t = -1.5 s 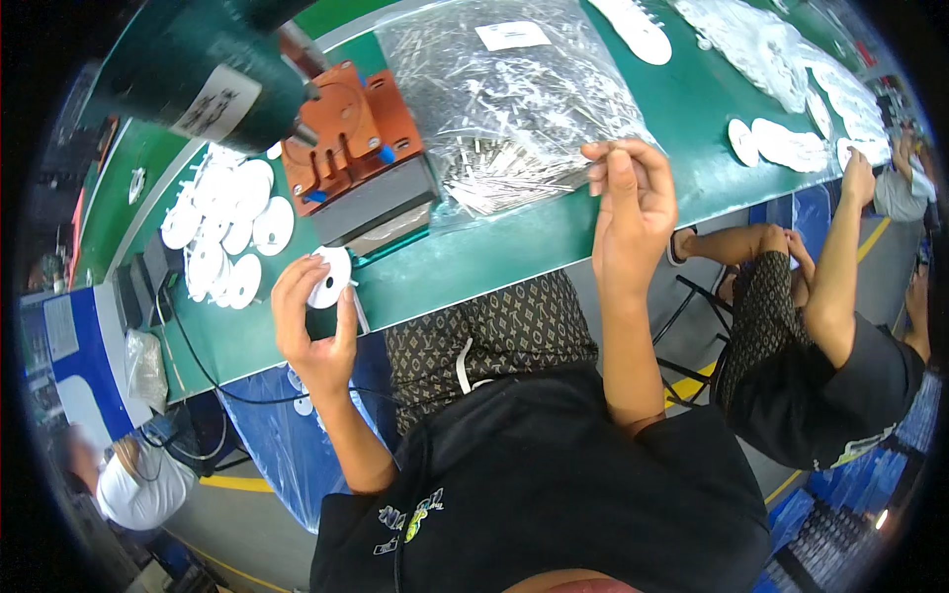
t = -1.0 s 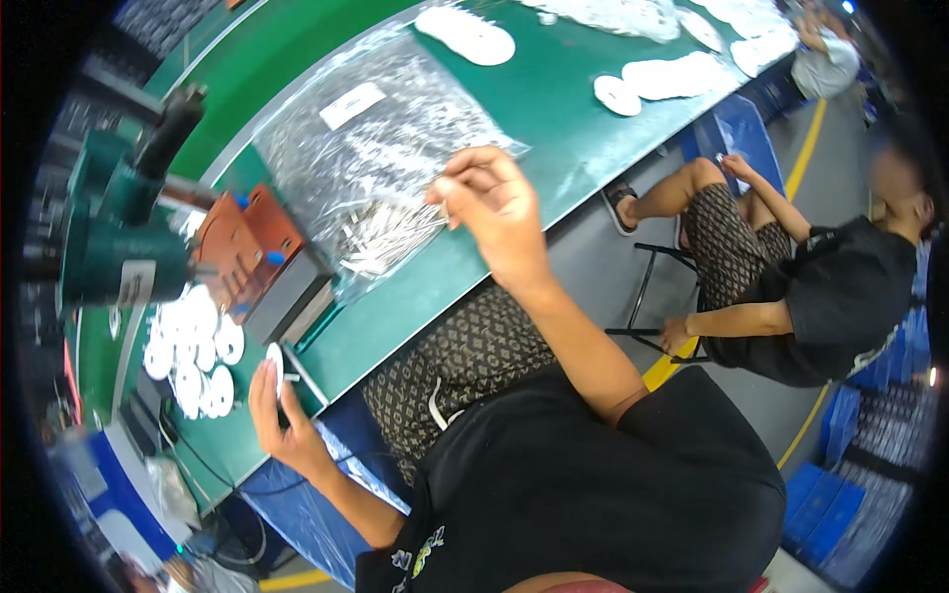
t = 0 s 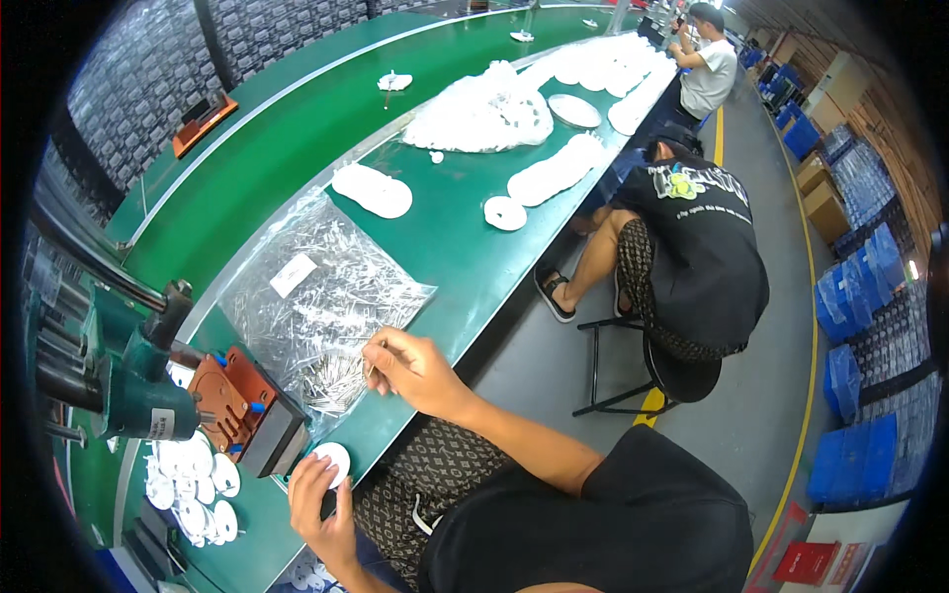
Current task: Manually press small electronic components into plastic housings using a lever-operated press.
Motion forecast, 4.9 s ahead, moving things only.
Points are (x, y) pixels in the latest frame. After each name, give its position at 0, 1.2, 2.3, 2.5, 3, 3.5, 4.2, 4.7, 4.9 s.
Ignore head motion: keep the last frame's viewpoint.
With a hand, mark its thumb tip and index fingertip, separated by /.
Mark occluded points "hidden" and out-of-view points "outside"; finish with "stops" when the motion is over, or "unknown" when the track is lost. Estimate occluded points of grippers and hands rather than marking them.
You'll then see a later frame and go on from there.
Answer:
white plastic disc housing: (331, 464) hidden (230, 410) (226, 384) (240, 392) (224, 380) (223, 383) (232, 408) (308, 494)
press lever with red knob: hidden hidden hidden (188, 229) (188, 229) (243, 308) (78, 243) stops
left hand: (344, 484)/(332, 472) (347, 473)/(304, 442) (259, 426)/(229, 415) (264, 407)/(223, 394) (276, 413)/(232, 392) (265, 405)/(211, 378) (247, 411)/(215, 400) (255, 429)/(209, 411) (339, 499)/(293, 472)
right hand: (364, 353)/(361, 363) (329, 476)/(329, 467) (365, 443)/(358, 443) (361, 438)/(355, 440) unknown

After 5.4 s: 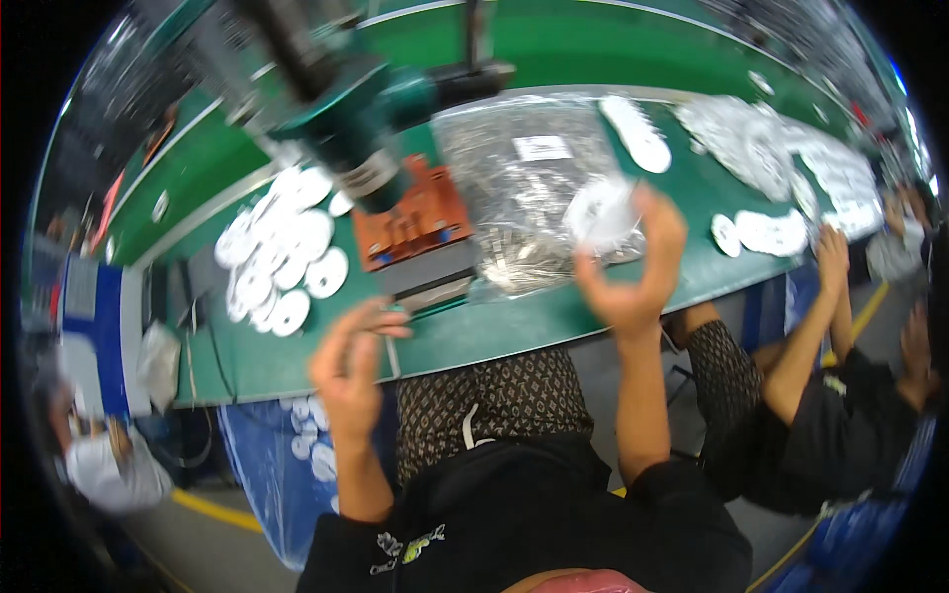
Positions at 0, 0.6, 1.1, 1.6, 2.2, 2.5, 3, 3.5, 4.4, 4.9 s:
white plastic disc housing: (602, 215) (666, 164) (652, 163) (665, 165) hidden hidden hidden hidden hidden hidden
white plastic disc housing: hidden (308, 259) (305, 258) (275, 270) (374, 313) (373, 336) (378, 314) (419, 332) (460, 331) (459, 327)
small metal pin: hidden hidden hidden hidden hidden hidden (576, 243) (540, 284) (459, 350) (453, 344)
left hand: (372, 334)/(380, 302) (308, 259)/(299, 237) (309, 260)/(291, 240) (268, 261)/(261, 248) (400, 325)/(369, 283) (375, 340)/(373, 320) (378, 324)/(359, 286) (444, 356)/(394, 306) (480, 351)/(433, 309) (474, 348)/(435, 306)
right hand: (582, 243)/(637, 194) (652, 170)/(684, 159) (632, 164)/(670, 157) (528, 277)/(535, 263) (547, 248)/(549, 237) (578, 235)/(579, 221) (600, 221)/(586, 207) (564, 285)/(557, 264) (469, 345)/(468, 338) (460, 355)/(458, 347)

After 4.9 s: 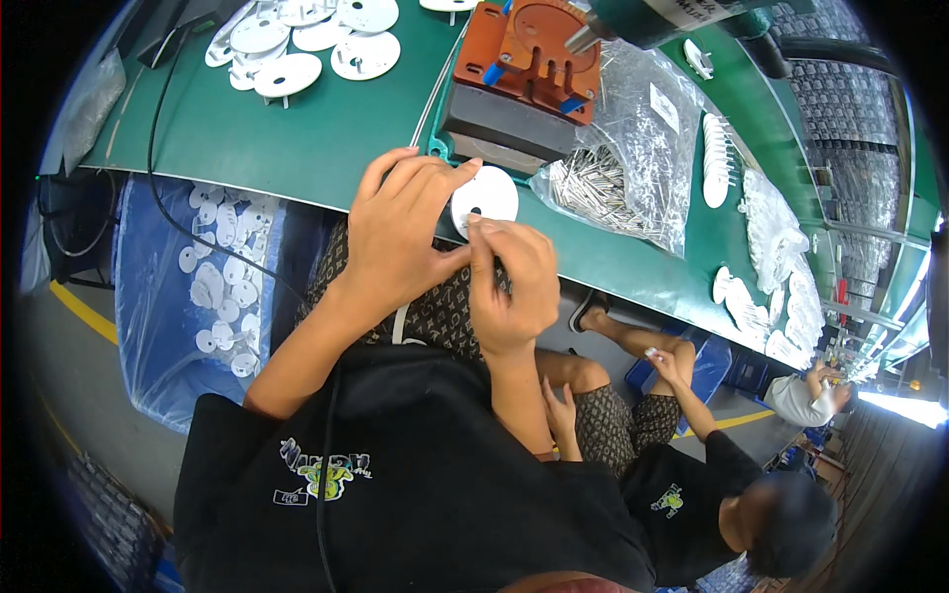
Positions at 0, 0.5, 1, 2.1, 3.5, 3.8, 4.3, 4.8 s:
white plastic disc housing: (485, 202) (496, 176) (555, 24) (548, 57) (717, 206) (718, 206) (732, 208) (732, 208)
white plastic disc housing: (365, 56) (365, 56) (365, 56) (365, 56) (376, 69) (368, 92) (368, 100) (390, 120)
press lever with red knob: (845, 50) (845, 50) (845, 50) (721, 181) hidden hidden hidden hidden
left hand: (480, 232)/(480, 164) (491, 269)/(441, 150) (476, 231)/(462, 164) (511, 93)/(533, 34) (375, 82)/(373, 65) (345, 86)/(346, 83) (338, 80)/(334, 90) (373, 152)/(383, 114)
right hand: (470, 231)/(485, 223) (510, 233)/(518, 192) (540, 121)/(552, 57) (782, 479)/(721, 426) (697, 187)/(718, 199) (696, 188)/(718, 201) (632, 217)/(648, 213) (560, 170)/(568, 173)

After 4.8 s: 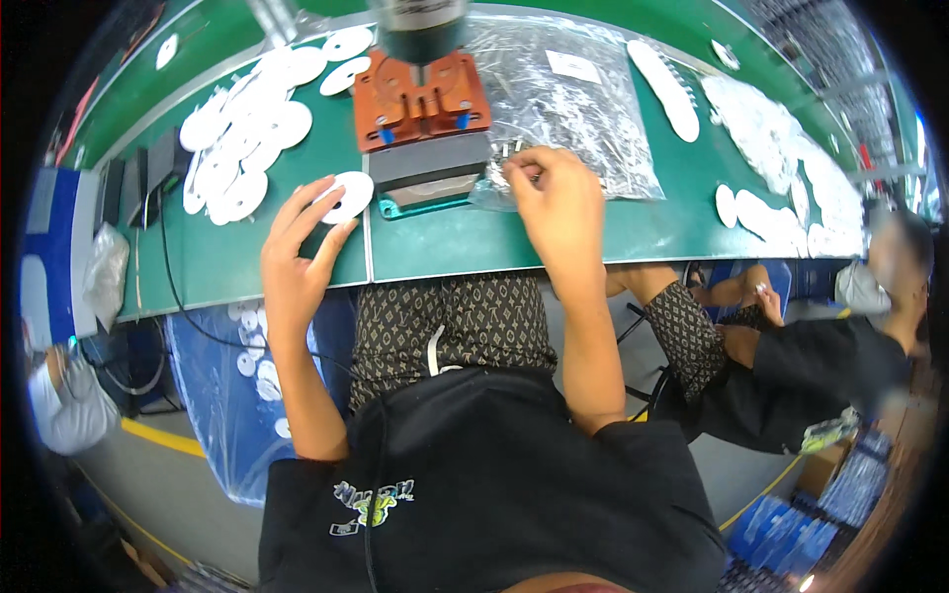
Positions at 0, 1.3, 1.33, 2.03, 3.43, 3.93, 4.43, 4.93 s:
white plastic disc housing: (346, 197) (420, 241) (420, 240) (423, 170) (414, 88) (362, 229) (707, 140) (691, 132)
press lever with red knob: hidden hidden hidden hidden (669, 117) outside stops
left hand: (345, 228)/(339, 195) (435, 273)/(423, 244) (435, 272)/(422, 243) (439, 218)/(426, 184) (448, 117)/(425, 38) (368, 238)/(370, 197) (284, 217)/(272, 186) (249, 220)/(246, 196)
right hand: (510, 171)/(520, 169) (434, 263)/(433, 251) (433, 263)/(433, 251) (505, 240)/(500, 225) (773, 372)/(708, 336) (413, 245)/(437, 189) (675, 142)/(706, 131) (675, 130)/(694, 126)

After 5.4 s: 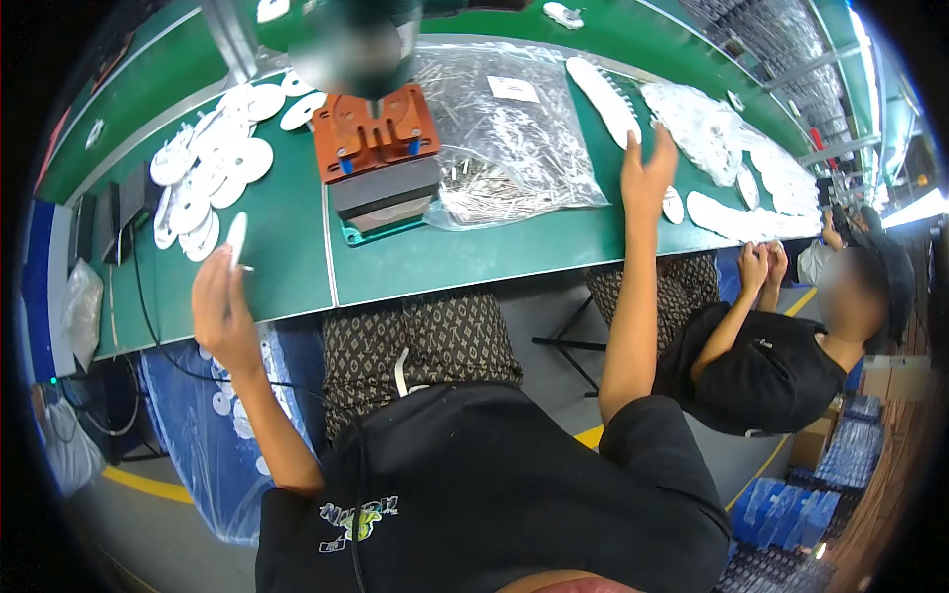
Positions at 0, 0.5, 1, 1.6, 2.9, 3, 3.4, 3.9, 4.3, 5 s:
white plastic disc housing: (236, 242) (342, 270) (347, 269) (351, 267) (388, 138) (387, 130) (377, 113) (379, 110) (376, 115) (486, 236)
press lever with red knob: outside outside outside outside outside outside outside outside (637, 80) outside
small metal pin: hidden hidden (428, 256) (365, 274) hidden hidden hidden hidden hidden hidden
left hand: (232, 271)/(228, 252) (360, 298)/(356, 276) (367, 290)/(349, 263) (374, 288)/(356, 272) (406, 167)/(394, 126) (399, 161)/(391, 122) (409, 149)/(372, 107) (400, 153)/(371, 96) (387, 154)/(366, 96) (356, 293)/(352, 257)
right hand: (625, 139)/(642, 131) (493, 190)/(497, 179) (434, 252)/(430, 239) (365, 275)/(366, 268) (432, 274)/(430, 269) (430, 270)/(427, 267) (527, 132)/(524, 106) unknown

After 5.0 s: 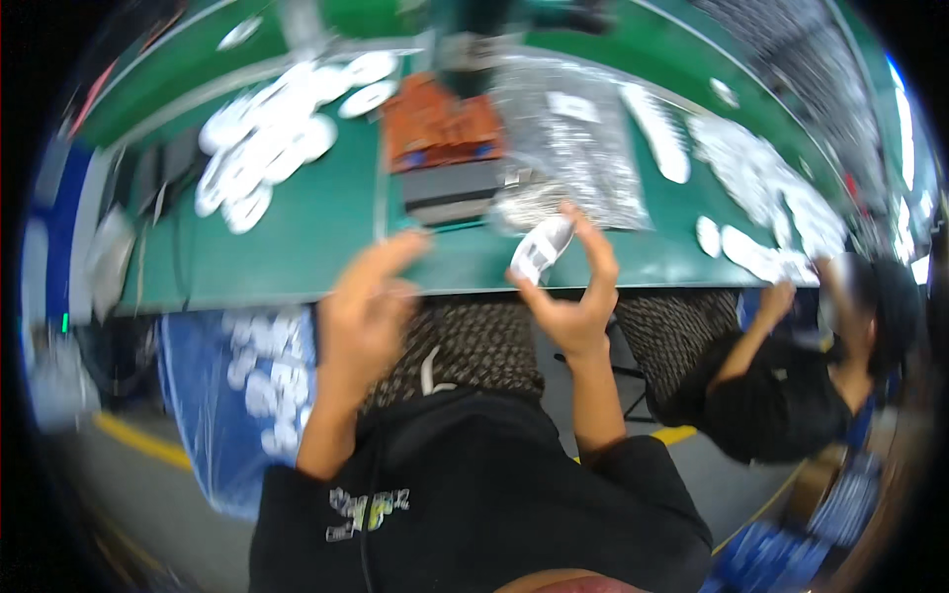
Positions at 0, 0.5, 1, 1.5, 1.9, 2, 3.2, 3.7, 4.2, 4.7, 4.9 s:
white plastic disc housing: (541, 248) (679, 181) (679, 178) (680, 183) hidden hidden hidden hidden hidden hidden hidden
white plastic disc housing: (313, 138) (309, 148) (346, 173) (391, 251) (428, 268) (440, 269) (434, 264) (461, 114) (455, 123) (459, 100) (456, 108)
press lever with red knob: (602, 26) (571, 7) (571, 7) (571, 7) (571, 7) (571, 7) (571, 7) (571, 7) (571, 7) (672, 130) (653, 124)
small metal pin: hidden hidden hidden hidden (562, 231) (521, 268) hidden hidden hidden hidden hidden
left hand: (406, 282)/(406, 246) (307, 184)/(313, 156) (336, 194)/(334, 179) (390, 279)/(384, 225) (443, 300)/(422, 256) (454, 298)/(433, 257) (441, 289)/(424, 253) (478, 156)/(443, 103) (485, 161)/(431, 95) (465, 150)/(445, 79) (467, 157)/(449, 94)
right hand: (524, 265)/(582, 220) (663, 180)/(693, 177) (661, 176)/(696, 171) (536, 220)/(531, 206) (552, 234)/(563, 219) (532, 251)/(542, 233) (441, 314)/(434, 272) (509, 272)/(509, 259) unknown

